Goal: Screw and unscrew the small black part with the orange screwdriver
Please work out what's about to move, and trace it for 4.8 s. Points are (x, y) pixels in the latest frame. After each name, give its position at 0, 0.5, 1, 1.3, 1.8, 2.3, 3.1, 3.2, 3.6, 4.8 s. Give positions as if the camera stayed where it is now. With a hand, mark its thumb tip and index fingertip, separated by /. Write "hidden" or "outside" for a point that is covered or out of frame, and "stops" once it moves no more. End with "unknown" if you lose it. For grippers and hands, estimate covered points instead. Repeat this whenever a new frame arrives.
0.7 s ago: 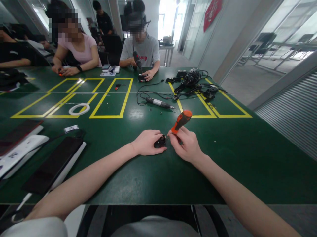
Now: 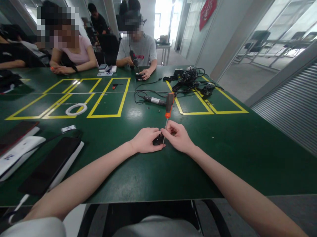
orange and gray screwdriver: (168, 113) (153, 123) (153, 123) (152, 123) (185, 108) (178, 121) (175, 124) (172, 121) (169, 128) (178, 125)
right hand: (159, 129)/(171, 134) (160, 133)/(169, 133) (162, 135)/(163, 127) (162, 132)/(163, 125) (173, 122)/(176, 124) (168, 134)/(166, 137) (167, 134)/(163, 137) (165, 134)/(164, 132) (160, 137)/(164, 136) (165, 131)/(168, 133)

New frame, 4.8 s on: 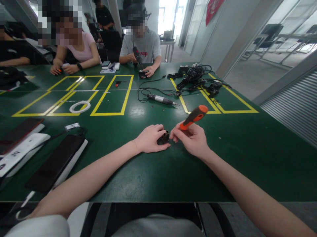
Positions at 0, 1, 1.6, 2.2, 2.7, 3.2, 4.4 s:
orange and gray screwdriver: (185, 125) (178, 122) (177, 120) (179, 123) (180, 127) (179, 124) (176, 122)
right hand: (170, 131)/(173, 133) (174, 126)/(173, 130) (175, 126)/(173, 133) (173, 130)/(172, 130) (172, 133)/(173, 131) (171, 131)/(173, 131) (173, 128)/(172, 134)

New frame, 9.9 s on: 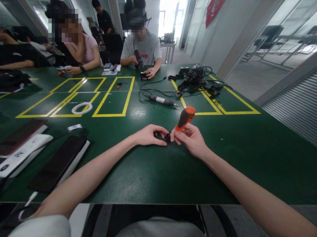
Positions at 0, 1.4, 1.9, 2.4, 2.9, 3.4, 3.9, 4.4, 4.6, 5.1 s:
orange and gray screwdriver: (180, 125) (178, 121) (180, 119) (184, 121) (183, 122) (183, 122) (182, 122) (184, 119) stops
left hand: (167, 146)/(169, 140) (170, 145)/(162, 141) stops
right hand: (173, 132)/(175, 134) (176, 128)/(173, 130) (172, 129)/(171, 129) (174, 127)/(176, 129) (175, 128)/(178, 128) (175, 129)/(176, 129) (175, 129)/(177, 130) (177, 127)/(178, 128) (177, 126)/(175, 129) (178, 126)/(175, 129)

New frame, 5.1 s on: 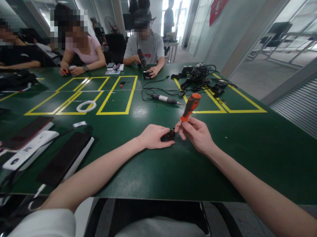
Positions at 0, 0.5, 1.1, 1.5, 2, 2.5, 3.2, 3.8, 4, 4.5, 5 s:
orange and gray screwdriver: (186, 115) (185, 116) (186, 114) (187, 116) (187, 115) (189, 113) (163, 125) (163, 125) (163, 125) (167, 125) (171, 125)
small black part: (168, 136) (168, 136) (168, 137) (168, 136) (168, 136) (169, 135) (167, 128) (167, 132) (167, 133) (165, 128) (164, 126)
left hand: (173, 143)/(166, 138) (173, 143)/(166, 138) (173, 143)/(166, 138) (173, 143)/(166, 138) (173, 143)/(166, 138) (173, 143)/(167, 138) (168, 134)/(163, 136) (167, 139)/(161, 138) (168, 140)/(160, 139) (168, 134)/(161, 135) (170, 134)/(163, 128)
right hand: (182, 123)/(178, 126) (181, 123)/(178, 126) (182, 124)/(177, 124) (182, 124)/(176, 125) (183, 123)/(177, 126) (185, 120)/(178, 124) (172, 132)/(172, 134) (169, 136)/(168, 142) (169, 136)/(169, 142) (173, 133)/(173, 135) (173, 129)/(175, 134)

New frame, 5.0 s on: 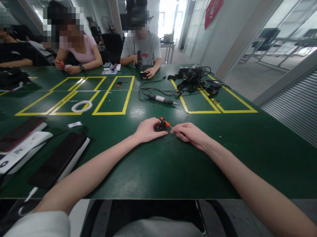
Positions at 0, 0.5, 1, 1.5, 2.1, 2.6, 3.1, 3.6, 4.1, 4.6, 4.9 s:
orange and gray screwdriver: (167, 124) (196, 117) (182, 116) (180, 116) (176, 118) (176, 121) (179, 117) (180, 114) (178, 115) (176, 124) (177, 116)
small black part: (161, 126) (165, 130) (166, 131) stops
left hand: (167, 133)/(160, 128) (161, 135)/(165, 131) (162, 135)/(162, 134) (162, 132)/(163, 134) (164, 130)/(161, 134) (166, 129)/(159, 135) (166, 128)/(159, 135) (166, 127)/(158, 135) (166, 126)/(158, 135) (168, 114)/(173, 106) (180, 112)/(195, 90)
right hand: (170, 129)/(172, 134) (177, 122)/(177, 127) (173, 126)/(171, 129) (172, 125)/(171, 129) (169, 126)/(169, 132) (166, 128)/(171, 133) (170, 126)/(170, 132) (171, 125)/(169, 130) (169, 126)/(170, 132) (166, 130)/(173, 136) (171, 126)/(165, 133)

